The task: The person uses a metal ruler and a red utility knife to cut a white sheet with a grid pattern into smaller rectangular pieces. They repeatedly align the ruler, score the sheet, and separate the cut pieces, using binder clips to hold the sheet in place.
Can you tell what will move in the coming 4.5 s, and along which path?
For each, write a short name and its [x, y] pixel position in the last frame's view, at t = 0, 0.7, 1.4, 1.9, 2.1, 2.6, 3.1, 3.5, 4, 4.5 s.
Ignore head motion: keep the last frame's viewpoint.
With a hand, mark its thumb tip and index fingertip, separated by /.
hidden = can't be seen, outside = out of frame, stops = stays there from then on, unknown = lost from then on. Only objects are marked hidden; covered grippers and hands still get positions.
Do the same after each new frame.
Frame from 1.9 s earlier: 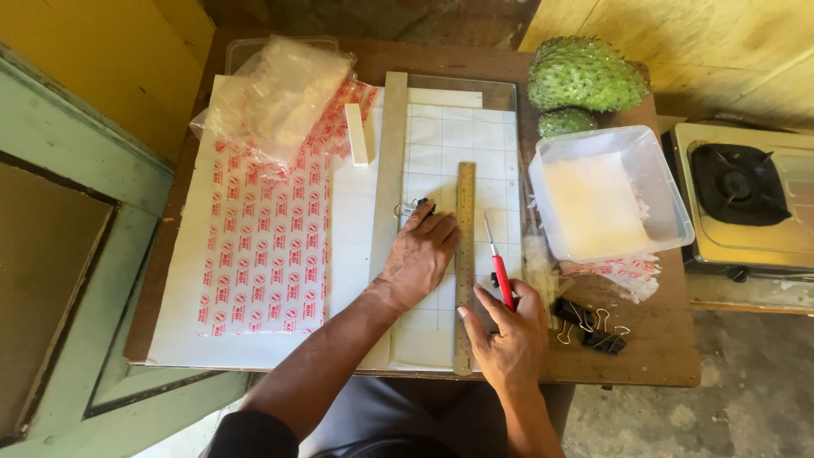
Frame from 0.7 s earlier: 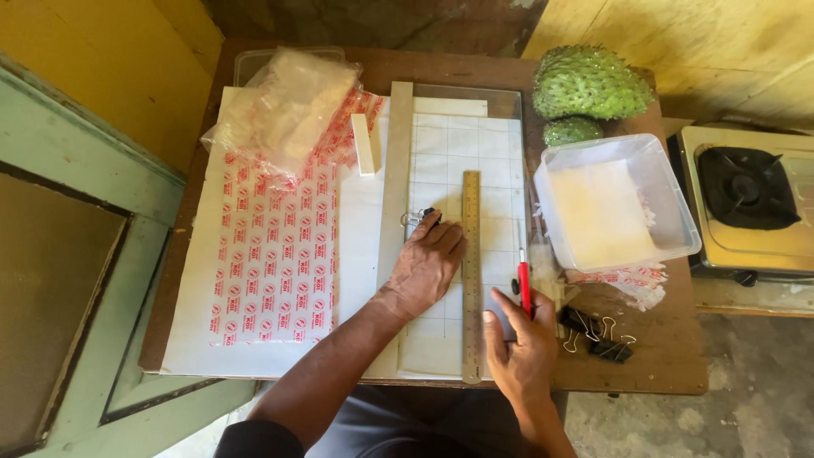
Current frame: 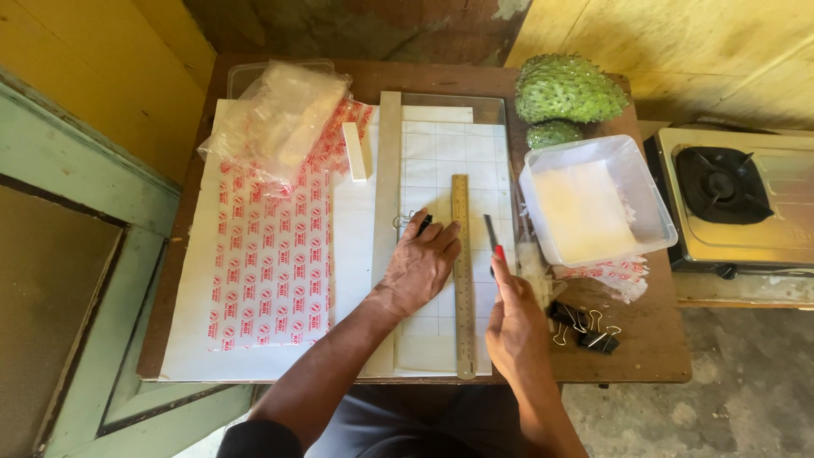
red utility knife: [497, 252] [480, 246] [480, 275] [488, 249] [480, 241] [480, 283] [500, 201] [490, 198] [562, 184] [634, 184]
left hand: [448, 253]/[453, 248] [467, 262]/[461, 241] stops
right hand: [502, 300]/[498, 256] [485, 295]/[486, 247] [485, 329]/[489, 275] [494, 293]/[497, 244] [488, 284]/[487, 239] [492, 335]/[487, 287] [486, 255]/[488, 226] [483, 248]/[487, 240] [535, 231]/[541, 225] [578, 221]/[610, 200]

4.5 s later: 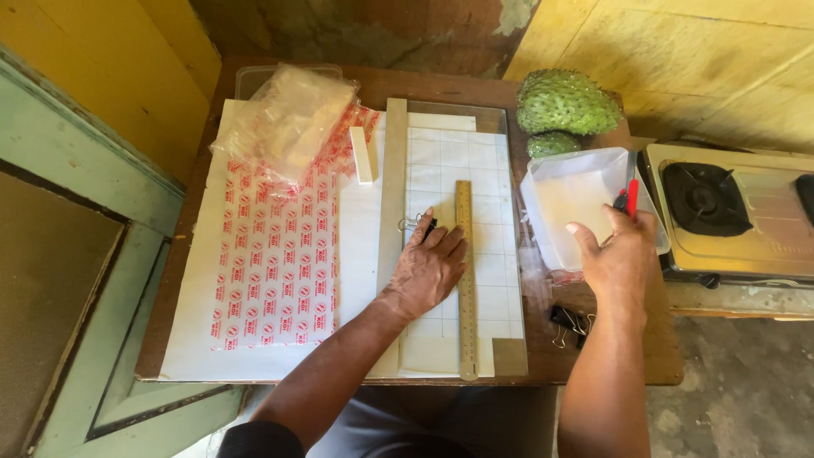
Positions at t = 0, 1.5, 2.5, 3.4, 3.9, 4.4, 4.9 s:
metal ruler: [466, 277] [469, 259] [510, 231] [421, 251] [404, 263] stops
red utility knife: [631, 195] [534, 298] [584, 291] [524, 260] [494, 194] [503, 197] [505, 202]
black binder clip: [429, 226] [417, 222] [451, 230] [476, 238] [478, 236] [486, 237] [489, 241]
left hand: [468, 266]/[465, 244] [422, 228]/[412, 209] [460, 241]/[458, 202] [423, 251]/[421, 237] [404, 262]/[383, 233] stops
right hand: [578, 229]/[608, 209] [510, 332]/[520, 312] [548, 324]/[551, 318] [476, 302]/[496, 275] [485, 251]/[486, 220] [491, 250]/[498, 227] [494, 255]/[503, 231]

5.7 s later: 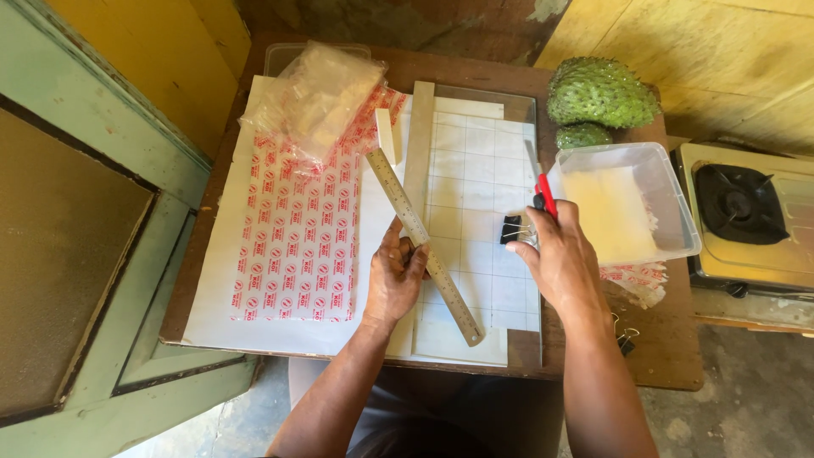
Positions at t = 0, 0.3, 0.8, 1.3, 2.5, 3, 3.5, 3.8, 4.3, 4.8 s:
metal ruler: [425, 247] [433, 246] [477, 249] [498, 244] [490, 246] stops
red utility knife: [542, 187] [510, 257] [521, 315] [516, 311] [509, 280] [507, 282] [509, 282] stops
left hand: [425, 247]/[404, 216] [435, 245]/[418, 211] [477, 239]/[480, 214] [461, 234]/[474, 233] [470, 235]/[469, 245] [464, 234]/[472, 242] stops
right hand: [511, 244]/[531, 215] [474, 307]/[491, 274] [489, 330]/[498, 315] [504, 322]/[503, 305] [471, 321]/[498, 289] [471, 320]/[495, 291] [474, 320]/[497, 291] [478, 319]/[498, 292] stops

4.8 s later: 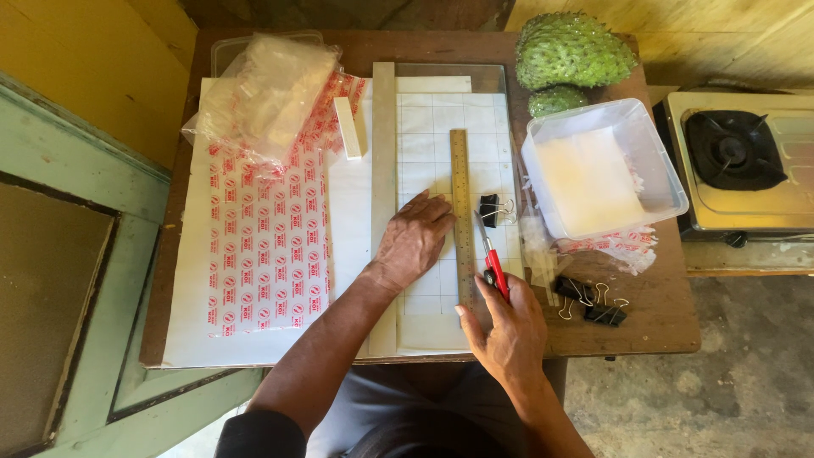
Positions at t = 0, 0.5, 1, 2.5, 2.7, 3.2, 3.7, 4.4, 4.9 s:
red utility knife: [493, 263] [504, 258] [489, 236] [482, 267] [490, 261] [478, 217] [492, 294] [502, 274] [508, 292]
left hand: [441, 225]/[451, 225] [468, 245]/[450, 224] [470, 246]/[453, 227] [465, 248]/[457, 222] [465, 248]/[458, 220] [467, 246]/[460, 220] [465, 247]/[458, 220] [462, 242]/[450, 221] [448, 220]/[441, 188]
right hand: [463, 306]/[478, 277] [496, 302]/[485, 274] [492, 291]/[483, 244] [486, 322]/[490, 269] [493, 314]/[499, 256] [481, 266]/[487, 215] [499, 335]/[500, 286] [512, 295]/[520, 276] [500, 209]/[515, 209]

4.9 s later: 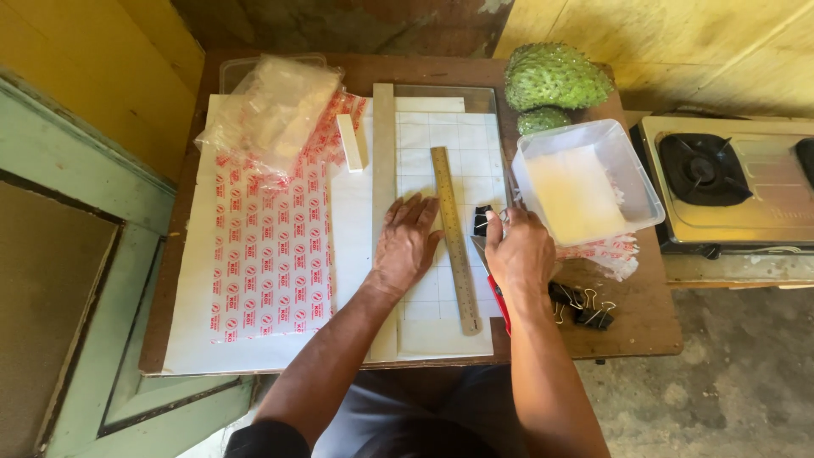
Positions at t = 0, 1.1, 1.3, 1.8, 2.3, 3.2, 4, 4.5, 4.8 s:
black binder clip: [483, 220] [536, 253] [543, 248] [522, 285] [529, 298] [547, 300] [574, 309] [575, 306] [563, 291]
left hand: [444, 231]/[438, 201] [401, 215]/[395, 190] [406, 215]/[393, 182] [432, 208]/[429, 201] [570, 195]/[574, 173] [439, 248]/[434, 249] [525, 243]/[516, 230] [520, 224]/[526, 224] [517, 215]/[519, 188]
right hand: [493, 220]/[507, 221] [544, 256]/[549, 264] [547, 256]/[552, 264] [528, 296]/[533, 288] [532, 312]/[534, 304] [566, 300]/[561, 293] [592, 320]/[578, 315] [592, 317]/[579, 311] [560, 302]/[558, 294]

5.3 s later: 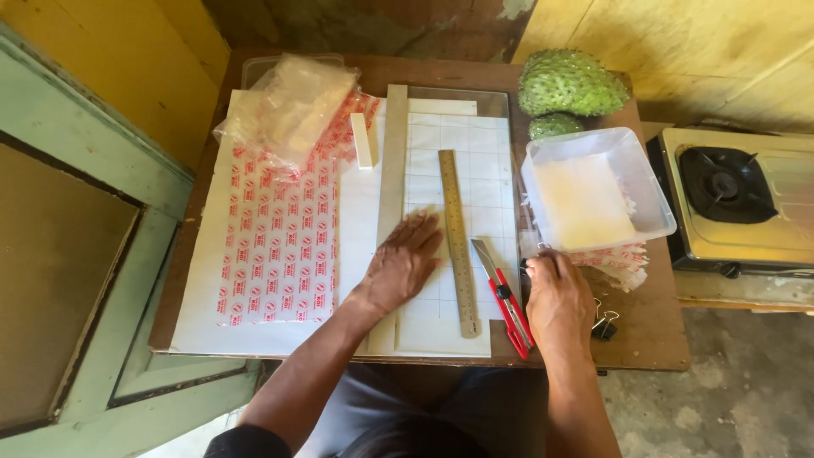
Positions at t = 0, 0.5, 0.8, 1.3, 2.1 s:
red utility knife: [505, 296] [497, 282] [507, 276] [522, 257] [526, 267]
left hand: [442, 260]/[446, 234] [453, 295]/[449, 254] [458, 297]/[447, 249] [459, 296]/[445, 243] [438, 255]/[439, 248]
right hand: [531, 269]/[533, 264] [502, 295]/[520, 278] [506, 296]/[520, 277] [517, 280]/[537, 265] [480, 283]/[482, 270]

